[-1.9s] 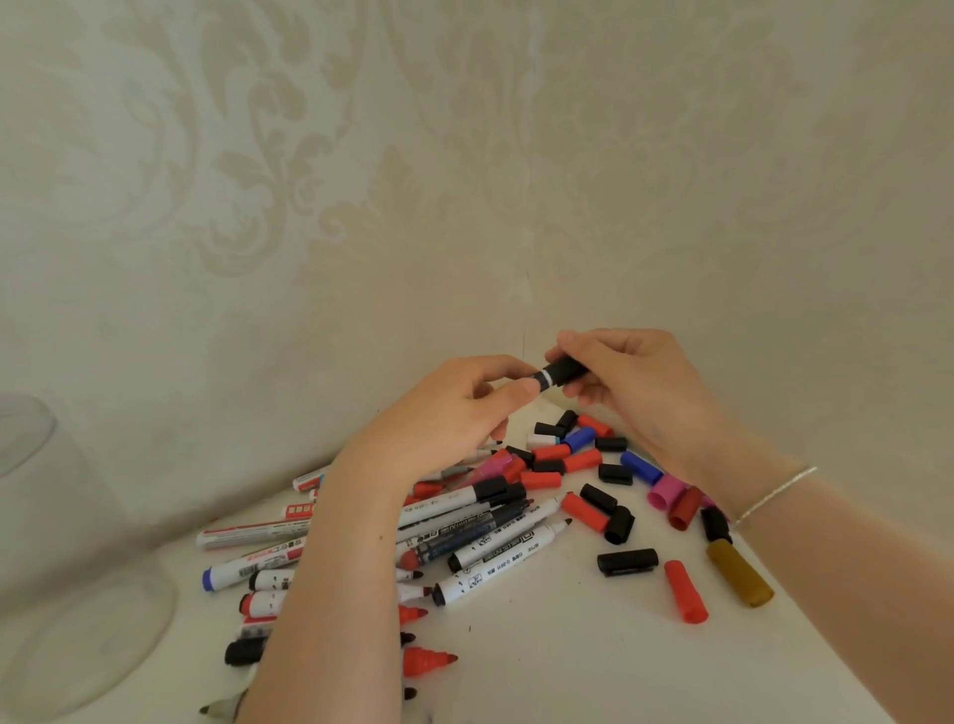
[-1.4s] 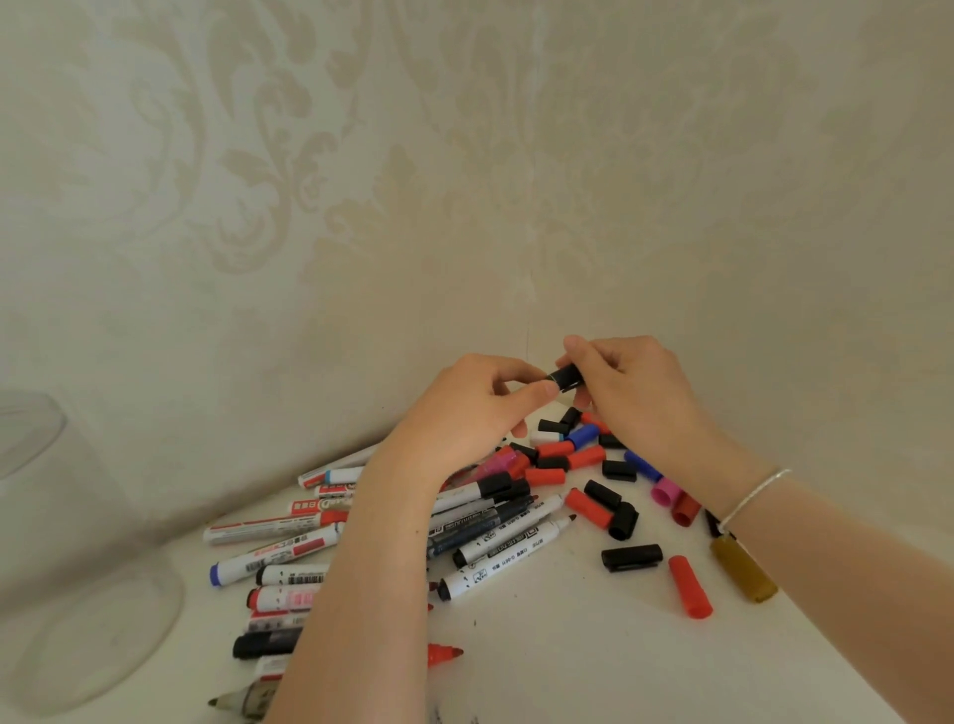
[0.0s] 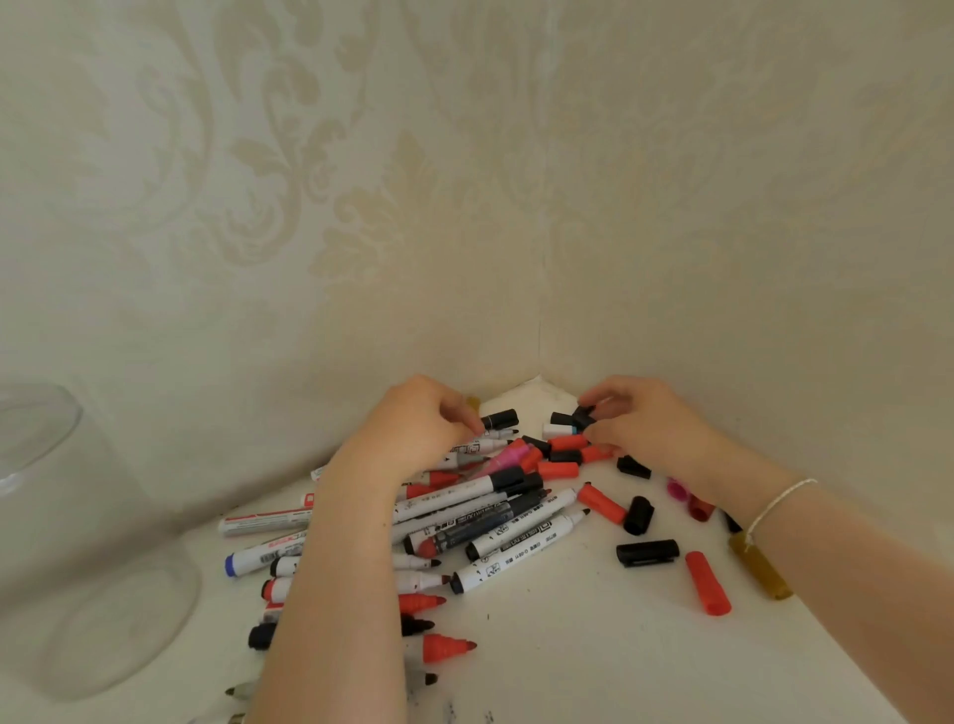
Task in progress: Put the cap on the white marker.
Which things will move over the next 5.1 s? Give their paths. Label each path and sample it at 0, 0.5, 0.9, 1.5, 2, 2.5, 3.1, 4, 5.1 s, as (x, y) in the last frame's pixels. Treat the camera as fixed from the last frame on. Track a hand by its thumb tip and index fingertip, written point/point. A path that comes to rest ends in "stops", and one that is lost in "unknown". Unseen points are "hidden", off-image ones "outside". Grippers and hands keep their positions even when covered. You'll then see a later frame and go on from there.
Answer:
white marker with black label: (474, 425) (464, 450) stops
white marker with black tip: (517, 552) (517, 552) (531, 450) (511, 354) (502, 371) (511, 360) (514, 350) (596, 480) (557, 472)
black marker cap: (583, 415) (580, 408) (608, 359) (591, 342) (555, 350) (547, 336) (534, 334) (619, 464) (662, 505)
black marker cap: (638, 515) (638, 515) (638, 515) (638, 515) (638, 515) (638, 515) (638, 515) (638, 515) (620, 428)
left hand: (470, 432)/(492, 433) (555, 545)/(527, 514) (560, 436)/(531, 442) (541, 341)/(542, 363) (540, 359)/(544, 365) (549, 343)/(553, 356) (540, 336)/(539, 338) (620, 469)/(619, 469) (564, 465)/(573, 489)
right hand: (587, 429)/(574, 406) (584, 413)/(564, 397) (611, 355)/(592, 351) (586, 346)/(559, 324) (562, 356)/(543, 340) (551, 317)/(555, 324) (534, 312)/(543, 330) (599, 434)/(611, 462) (618, 434)/(610, 407)

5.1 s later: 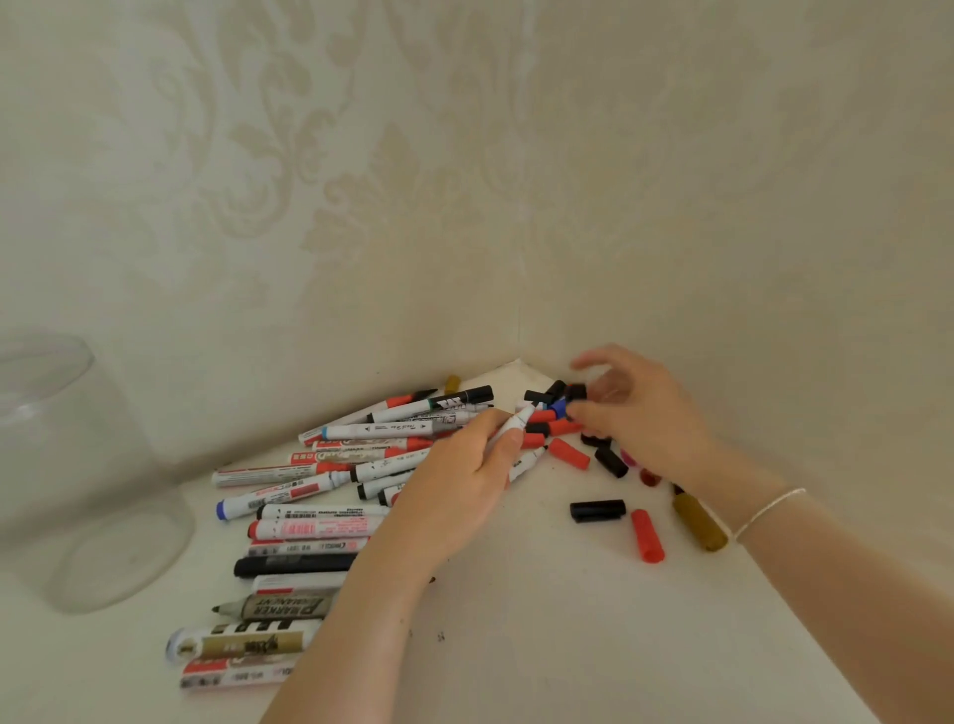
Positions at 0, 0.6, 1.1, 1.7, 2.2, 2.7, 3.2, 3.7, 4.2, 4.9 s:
white marker with black tip: (510, 427) (497, 430) (488, 427) (459, 422) (427, 395) (448, 401) (400, 395) stops
black marker cap: (575, 396) (557, 383) (550, 388) (507, 392) (473, 392) (482, 402) stops
white marker with black tip: (523, 464) (523, 464) (523, 464) (523, 464) (523, 464) (523, 464) (526, 446) (528, 429) (480, 398) (469, 402)
black marker cap: (595, 439) (595, 439) (595, 439) (595, 439) (595, 439) (595, 439) (595, 439) (590, 439) (552, 341) (560, 365)
left hand: (521, 424)/(528, 447) (519, 417)/(530, 442) (512, 414)/(524, 420) (504, 402)/(501, 444) (432, 389)/(455, 371) (443, 391)/(451, 392) (538, 454)/(525, 437) (545, 425)/(519, 428) (504, 393)/(506, 391) (493, 394)/(498, 401)
right hand: (574, 402)/(570, 379) (555, 382)/(546, 363) (559, 385)/(537, 376) (511, 376)/(496, 361) (585, 422)/(550, 424) (606, 453)/(578, 465) (635, 413)/(608, 410) (596, 437)/(591, 441) (560, 326)/(548, 326) (560, 353)/(536, 342)

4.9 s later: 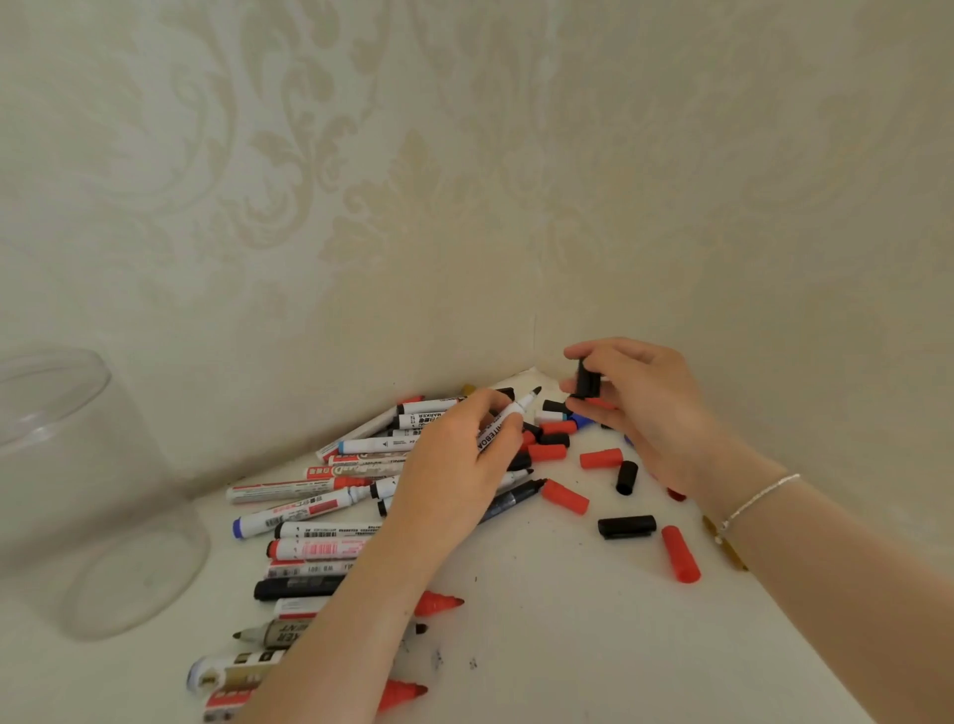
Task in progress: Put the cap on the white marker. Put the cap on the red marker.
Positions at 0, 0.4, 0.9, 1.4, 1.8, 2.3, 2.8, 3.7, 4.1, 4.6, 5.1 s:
white marker with black tip: (504, 419) (498, 420) (496, 429) (469, 401) (448, 401) (438, 408) stops
black marker cap: (587, 378) (553, 384) (527, 403) (487, 377) (488, 393) (500, 397) (500, 397) (500, 397) (500, 397) (500, 397) hidden
red marker cap: (565, 497) (565, 497) (565, 497) (565, 497) (522, 585) (545, 476) (485, 474) (478, 471) (474, 464) (467, 466) (452, 458)
white marker with red tip: (303, 606) (303, 606) (303, 606) (303, 606) (303, 606) (303, 606) (303, 606) (416, 521) (416, 505) (417, 482) (429, 470)
left hand: (521, 408)/(525, 415) (514, 409)/(518, 413) (519, 414)/(525, 417) (476, 392)/(476, 389) (447, 400)/(457, 387) (467, 393)/(472, 375) (408, 565)/(406, 557) (447, 519)/(440, 508) (456, 495)/(454, 476) (460, 480)/(453, 456) (453, 474)/(454, 457)
right hand: (588, 365)/(562, 354) (552, 382)/(536, 375) (527, 385)/(510, 387) (512, 470)/(521, 433) (545, 601)/(525, 555) (552, 489)/(558, 475) (486, 465)/(502, 462) (490, 468)/(480, 464) (495, 458)/(478, 462) (472, 468)/(460, 462) (467, 444)/(459, 451)

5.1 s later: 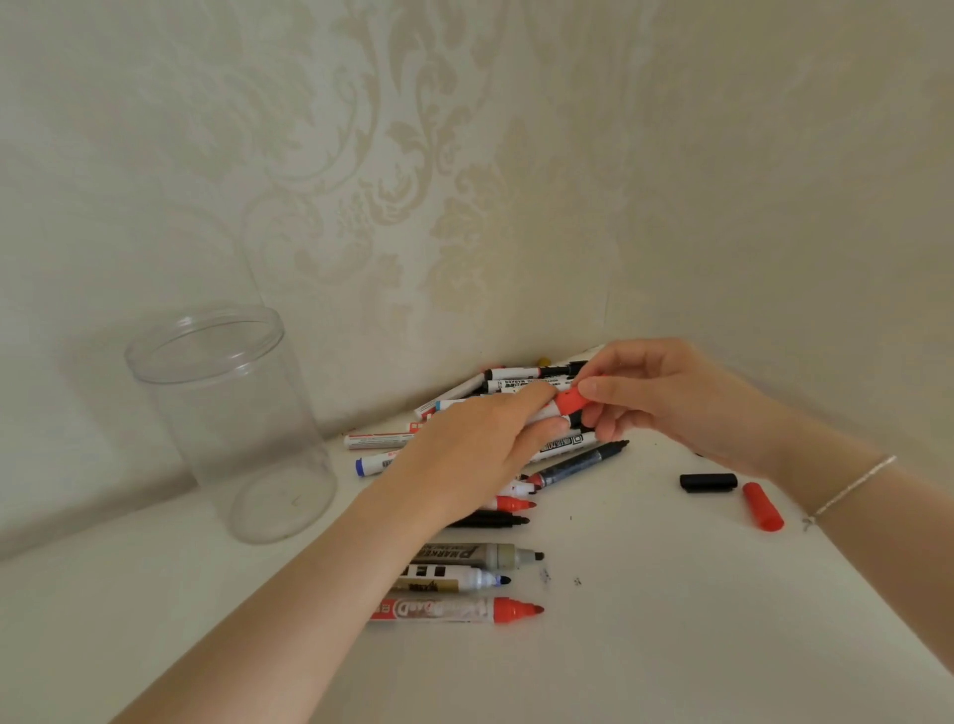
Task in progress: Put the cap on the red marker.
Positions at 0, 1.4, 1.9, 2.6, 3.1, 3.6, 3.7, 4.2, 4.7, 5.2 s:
red marker cap: (572, 399) (592, 369) (596, 372) hidden hidden hidden hidden hidden hidden hidden
white marker with red tip: (543, 413) (557, 373) (541, 376) stops
red marker cap: hidden (627, 415) (609, 397) (600, 474) (606, 476) (584, 496) (605, 487) (592, 490) (590, 497) (529, 392)
red marker with red-and-white label: (443, 611) (443, 611) (443, 611) (486, 560) (523, 489) (533, 496) (538, 493) (551, 498) (558, 504) (489, 395)
left hand: (567, 416)/(559, 406) (534, 357)/(553, 356) (548, 453)/(552, 455) (545, 559)/(517, 556) (565, 493)/(542, 489) (578, 503)/(558, 495) (580, 502)/(551, 500) (583, 504)/(540, 513) (584, 502)/(547, 498) (460, 399)/(482, 390)
right hand: (580, 391)/(570, 397) (640, 407)/(614, 398) (604, 395)/(613, 392) (599, 470)/(592, 459) (614, 462)/(597, 456) (577, 464)/(566, 478) (583, 425)/(581, 485) (587, 418)/(601, 495) (580, 438)/(607, 503) (707, 440)/(680, 424)

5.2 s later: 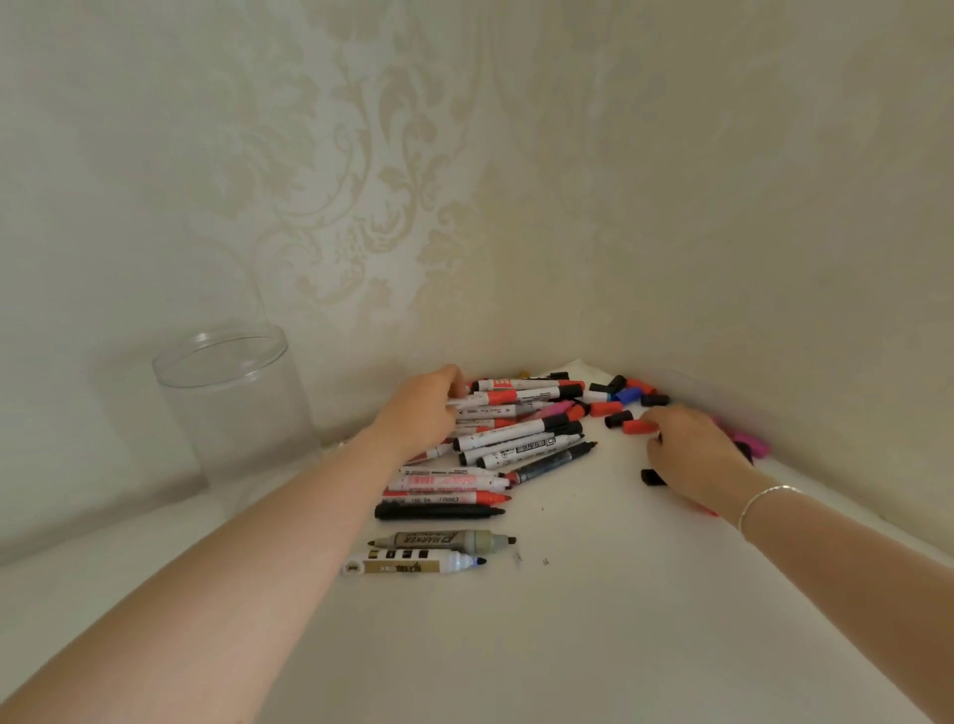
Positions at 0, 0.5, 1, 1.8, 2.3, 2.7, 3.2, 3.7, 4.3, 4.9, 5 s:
red marker cap: (504, 397) (518, 416) stops
red marker cap: (638, 427) (606, 413) (596, 403) (555, 408) (563, 388) (533, 403) (541, 405) (543, 391) (552, 388) (562, 402) (562, 402)
white marker with red tip: (438, 497) (438, 497) (438, 497) (483, 465) (502, 419) (505, 419) (516, 413) (519, 396) (521, 392) (508, 400) (508, 400)
long red marker cap: (710, 494) (710, 494) (710, 494) (710, 494) (710, 494) (710, 494) (710, 494) (710, 494) (710, 494) (625, 453) (593, 458)
left hand: (444, 407)/(464, 398) (468, 415)/(479, 419) (476, 487)/(486, 482) (501, 465)/(499, 450) (528, 422)/(526, 405) (532, 414)/(529, 402) (532, 413)/(529, 405) (521, 389)/(530, 374) (503, 385)/(519, 380) (484, 479)/(489, 470) (470, 498)/(476, 489)
right hand: (665, 438)/(642, 427) (634, 420)/(618, 401) (618, 393)/(609, 396) (565, 401)/(556, 396) (574, 388)/(565, 377) (542, 402)/(533, 390) (553, 380)/(532, 403) (598, 379)/(584, 398) (687, 440)/(684, 444) (614, 426)/(609, 416) (585, 433)/(576, 425)

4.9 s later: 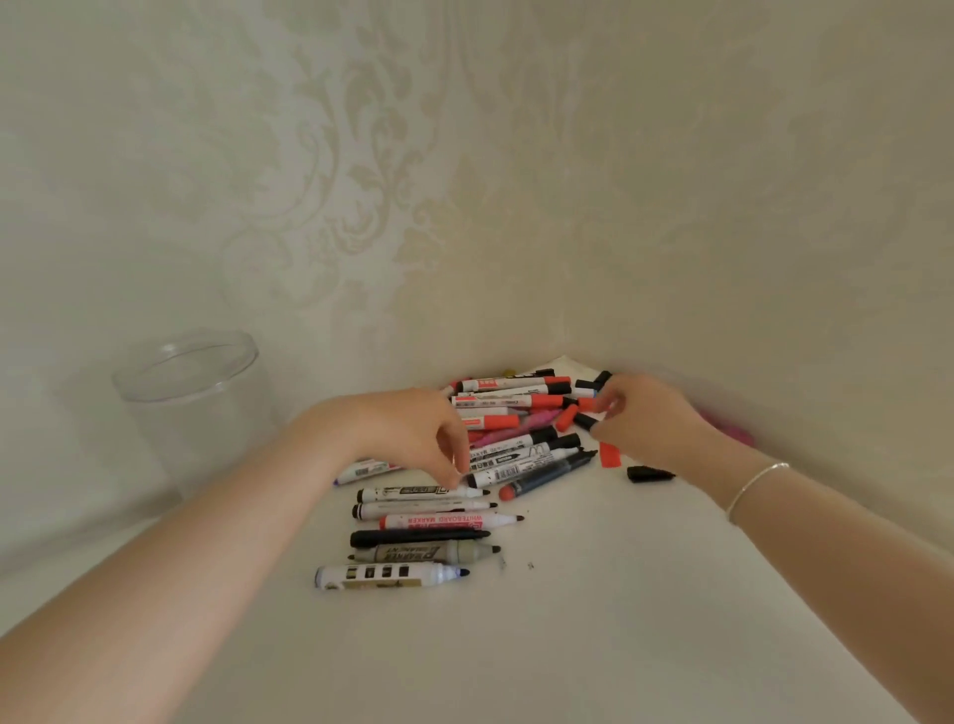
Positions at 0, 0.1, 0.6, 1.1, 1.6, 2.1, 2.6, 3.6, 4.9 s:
long red marker cap: (608, 452) (576, 459) (547, 484) (567, 423) (560, 415) (522, 422) (538, 423) (549, 406) (554, 386)
white marker with pink label: (444, 521) (444, 521) (444, 521) (501, 451) (490, 439) (495, 430) (510, 433) (419, 510) (420, 527)
left hand: (465, 484)/(470, 475) (452, 504)/(458, 494) (457, 499)/(482, 503) (506, 469)/(500, 459) (483, 438)/(479, 448) (510, 423)/(513, 444) (528, 424)/(523, 445) (422, 513)/(445, 493) (458, 409)/(454, 406)
right hand: (597, 425)/(593, 415) (568, 433)/(559, 425) (545, 466)/(532, 462) (569, 408)/(564, 406) (567, 392)/(561, 392) (521, 408)/(510, 408) (525, 412)/(518, 420) (542, 393)/(539, 392) (550, 386)/(542, 377)

